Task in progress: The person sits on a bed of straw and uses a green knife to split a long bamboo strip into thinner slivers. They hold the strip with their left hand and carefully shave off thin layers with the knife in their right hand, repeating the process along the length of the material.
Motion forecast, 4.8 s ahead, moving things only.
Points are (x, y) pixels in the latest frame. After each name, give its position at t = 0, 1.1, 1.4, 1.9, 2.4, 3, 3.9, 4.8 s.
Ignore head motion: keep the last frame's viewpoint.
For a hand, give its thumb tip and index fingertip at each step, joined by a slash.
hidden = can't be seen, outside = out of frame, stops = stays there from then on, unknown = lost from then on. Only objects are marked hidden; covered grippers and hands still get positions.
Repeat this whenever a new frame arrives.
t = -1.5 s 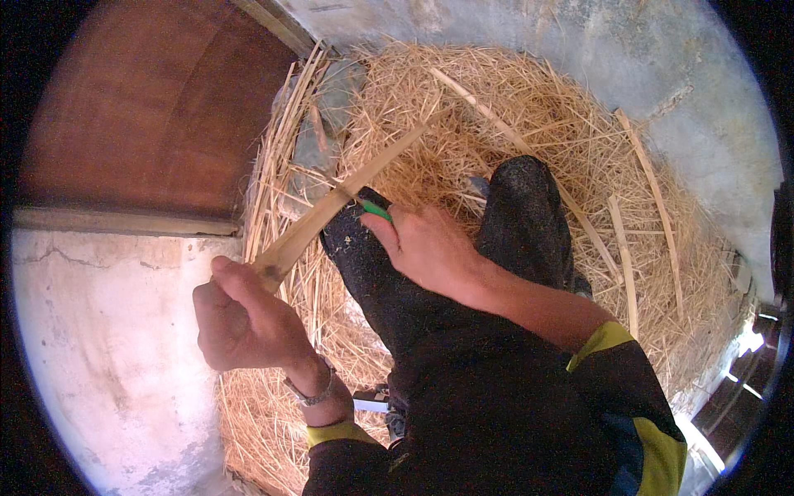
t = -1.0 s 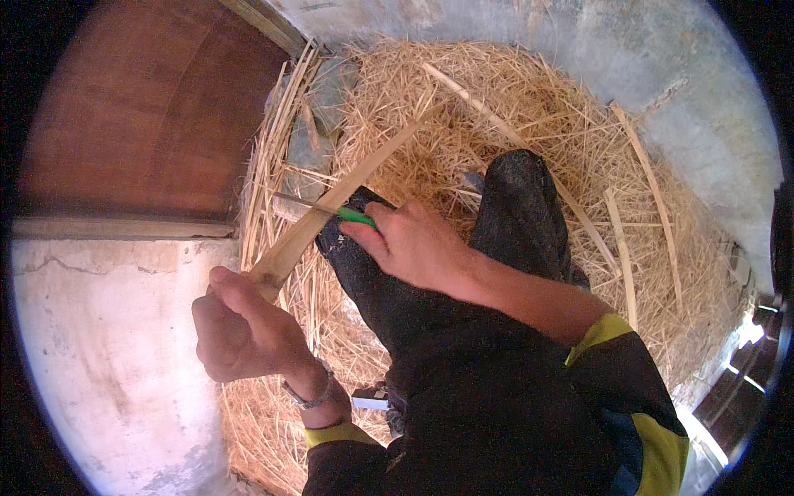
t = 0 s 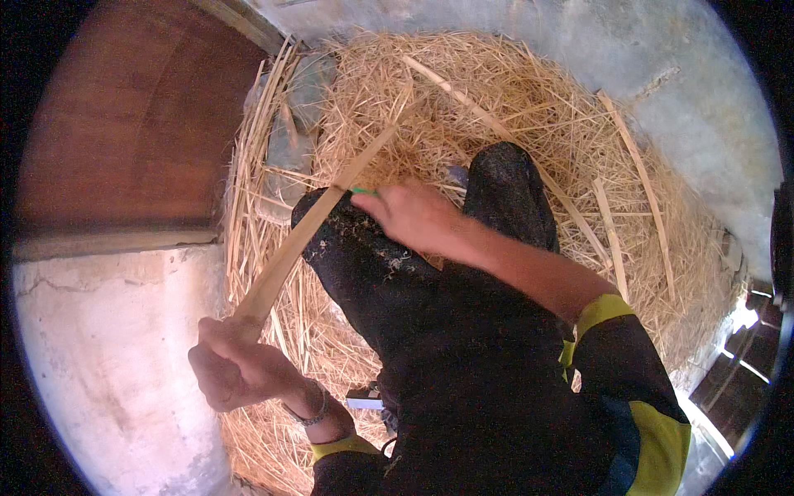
long bamboo strip: (318, 213) (327, 207) (350, 220) (320, 244) (344, 240) (387, 206) (342, 221) (318, 211)
green-handled knife: (355, 190) (411, 139) (388, 190) (361, 204) (351, 280) (375, 203) (385, 191) (390, 156)
left hand: (196, 318)/(227, 332) (207, 325)/(227, 331) (278, 358)/(271, 387) (260, 342)/(257, 365) (292, 350)/(284, 398) (326, 367)/(289, 389) (267, 362)/(263, 385) (203, 318)/(225, 327)
right hand: (359, 203)/(389, 212) (409, 147)/(426, 163) (386, 203)/(411, 210) (375, 208)/(398, 204) (379, 286)/(399, 282) (394, 227)/(414, 225) (397, 204)/(412, 209) (382, 176)/(408, 191)

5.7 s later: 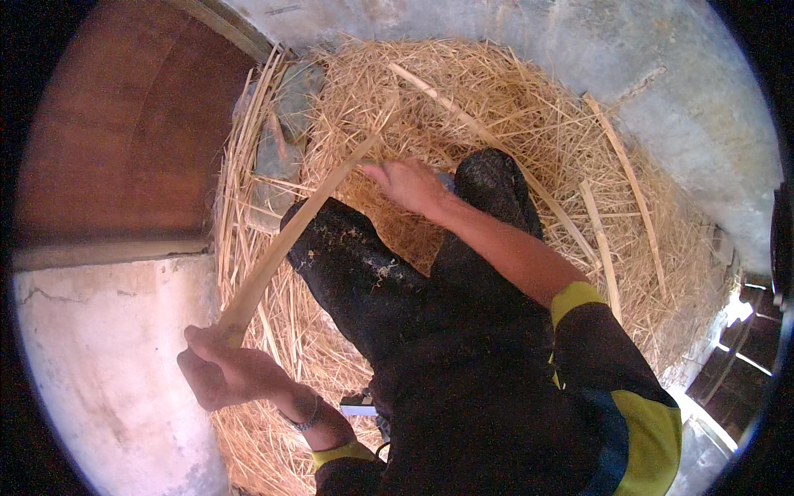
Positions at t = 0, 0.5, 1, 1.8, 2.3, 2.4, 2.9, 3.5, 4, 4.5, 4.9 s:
long bamboo strip: (301, 219) (293, 228) (291, 239) (298, 229) (242, 190) (237, 192) (227, 176) (234, 146) (239, 142) (247, 143) (245, 123)
green-handled knife: (362, 161) (324, 207) (306, 244) (378, 165) (429, 241) stops
machete with wooden handle: (445, 181) (445, 181) (445, 181) (445, 181) (445, 181) (445, 181) (464, 183) (447, 59) (378, 126) (392, 119) (412, 111)
left hand: (183, 327)/(215, 346) (186, 323)/(214, 337) (195, 332)/(213, 332) (195, 324)/(221, 335) (118, 239)/(146, 252) (112, 235)/(137, 244) (108, 206)/(125, 218) (99, 173)/(97, 173) (99, 174)/(98, 178) (106, 178)/(100, 178) (101, 154)/(99, 157)
right hand: (372, 163)/(393, 179) (334, 221)/(366, 224) (325, 242)/(362, 239) (382, 181)/(405, 193) (442, 199)/(448, 195) (462, 191)/(467, 186) (480, 199)/(486, 193) (457, 35)/(447, 51) (405, 153)/(402, 133) (414, 139)/(413, 122) (426, 138)/(425, 130)

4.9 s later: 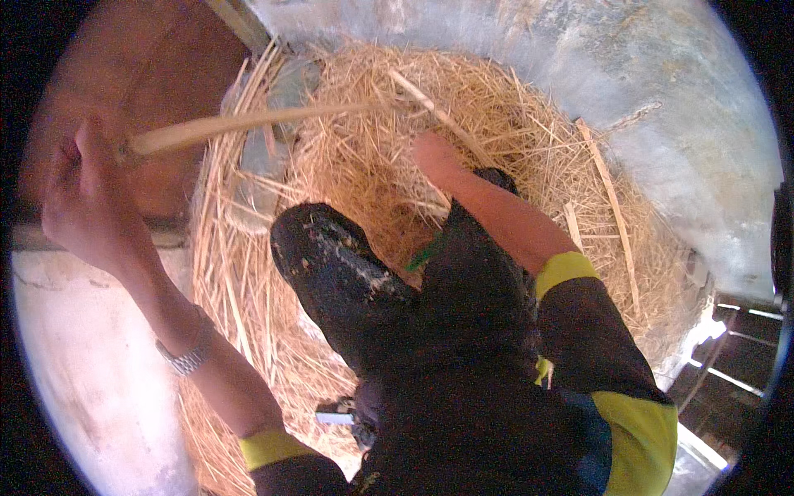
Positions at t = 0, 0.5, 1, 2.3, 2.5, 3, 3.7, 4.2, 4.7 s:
long bamboo strip: (248, 120) (231, 130) (242, 171) (244, 151) (267, 138) (258, 117) (253, 101) (252, 97) (212, 122)
machete with wooden handle: (409, 126) (354, 92) (357, 97) (360, 90) (431, 128) (422, 135) (437, 131) (428, 139) (439, 155)
left hand: (88, 135)/(84, 138) (81, 132)/(79, 134) (83, 242)/(87, 238) (74, 176)/(74, 183) (91, 152)/(86, 163) (84, 109)/(75, 115) (71, 107)/(65, 100) (83, 84)/(84, 87) (64, 127)/(66, 114)
right hand: (413, 153)/(412, 145) (388, 132)/(395, 128) (387, 151)/(389, 142) (374, 142)/(373, 135) (427, 153)/(427, 153) (407, 159)/(410, 155) (404, 163)/(407, 159) (413, 172)/(415, 169) (408, 212)/(410, 207)

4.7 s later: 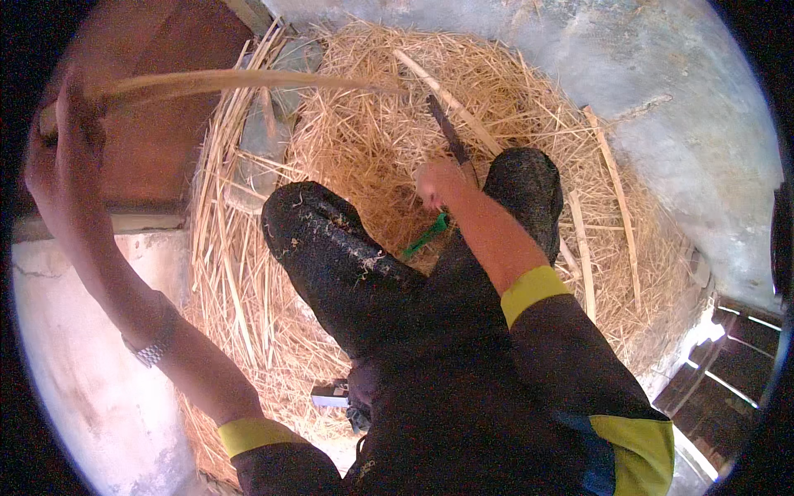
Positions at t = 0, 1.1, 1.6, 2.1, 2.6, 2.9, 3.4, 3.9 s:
long bamboo strip: (230, 78) (199, 162) (255, 212) (304, 220) (319, 202) (320, 214) (342, 210) (281, 198)
green-handled knife: (428, 233) (373, 149) (282, 240) (297, 285) (287, 268) (408, 199) (319, 270) (350, 208)
left hand: (74, 85)/(78, 73) (95, 206)/(106, 206) (160, 280)/(165, 271) (249, 343)/(203, 295) (187, 348)/(188, 305) (180, 327)/(179, 311) (298, 392)/(209, 315) (145, 289)/(165, 283)
right hand: (430, 187)/(433, 183) (392, 207)/(390, 189) (334, 312)/(349, 283) (357, 348)/(352, 300) (351, 307)/(361, 276) (409, 225)/(421, 213) (370, 315)/(387, 296) (364, 261)/(388, 236)

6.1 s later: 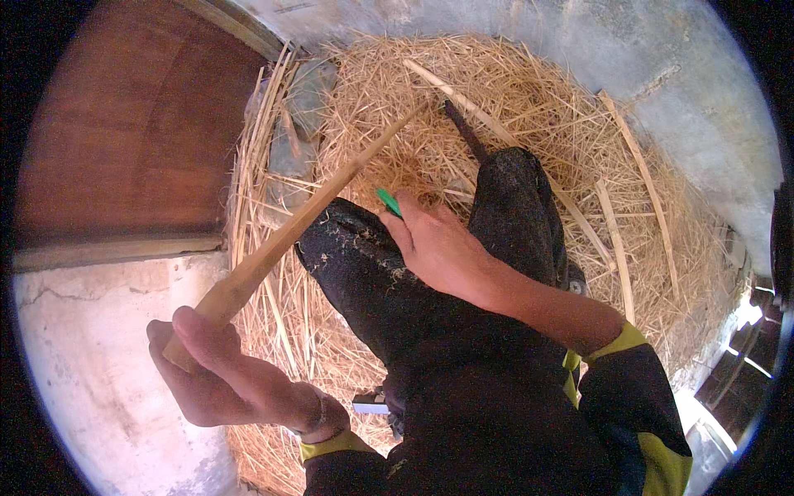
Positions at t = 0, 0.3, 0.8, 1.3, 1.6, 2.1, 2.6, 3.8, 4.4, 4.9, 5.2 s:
long bamboo strip: (304, 217) (294, 226) (271, 243) (290, 254) (290, 247) (322, 272) (318, 264) (313, 222) (295, 231) (309, 214) (310, 212)
green-handled knife: (383, 196) (326, 217) (410, 200) (359, 229) (329, 228) (348, 269) (389, 227) (347, 210) (337, 229) (348, 209) (385, 189)
left hand: (171, 305)/(208, 330) (173, 311)/(208, 331) (175, 307)/(201, 317) (193, 323)/(213, 322) (190, 314)/(211, 329) (260, 341)/(258, 350) (246, 340)/(248, 342) (179, 322)/(206, 316) (176, 317)/(203, 315) (171, 319)/(195, 310) (170, 322)/(194, 306)
right hand: (378, 227)/(391, 208) (346, 241)/(359, 222) (416, 218)/(428, 211) (373, 242)/(389, 234) (356, 239)/(374, 229) (370, 289)/(395, 267) (387, 255)/(412, 244) (354, 228)/(373, 214) (355, 241)/(377, 233) (369, 221)/(386, 221) (392, 204)/(407, 206)

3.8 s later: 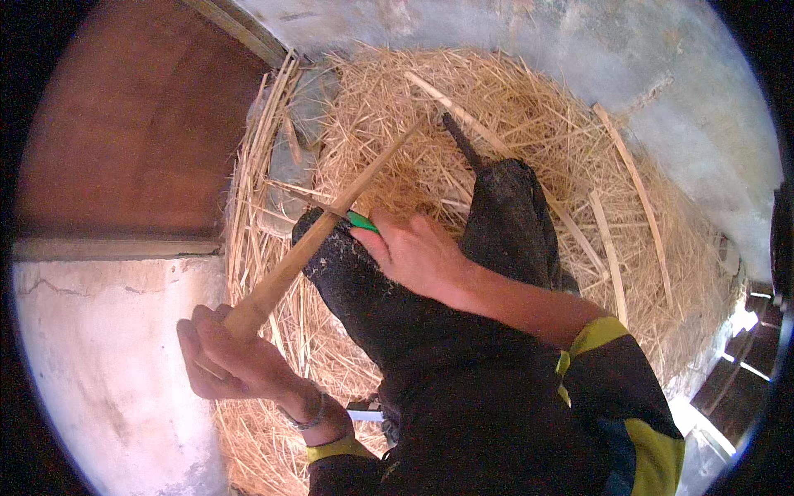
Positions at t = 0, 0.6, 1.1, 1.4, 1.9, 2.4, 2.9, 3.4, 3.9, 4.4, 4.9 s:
long bamboo strip: (323, 227) (305, 235) (319, 219) (320, 218) (313, 213) (296, 224) (303, 221) (287, 238) (288, 231) (301, 211) (228, 239)
green-handled knife: (352, 218) (342, 236) (353, 217) (388, 200) (360, 196) (348, 215) (384, 179) (347, 195) (331, 210) (384, 174) (375, 174)
left hand: (185, 320)/(211, 316) (183, 315)/(208, 315) (179, 316)/(202, 309) (178, 318)/(201, 306) (174, 303)/(197, 302) (168, 297)/(190, 303) (178, 305)/(193, 303) (189, 319)/(203, 316) (173, 305)/(198, 316) (168, 291)/(197, 306) (189, 242)/(180, 274)
right hand: (359, 236)/(377, 223) (359, 248)/(379, 242) (375, 229)/(389, 230) (396, 214)/(409, 216) (366, 210)/(384, 210) (365, 212)/(388, 217) (376, 203)/(396, 201) (355, 208)/(375, 201) (346, 220)/(362, 217) (382, 186)/(400, 202) (374, 187)/(388, 192)

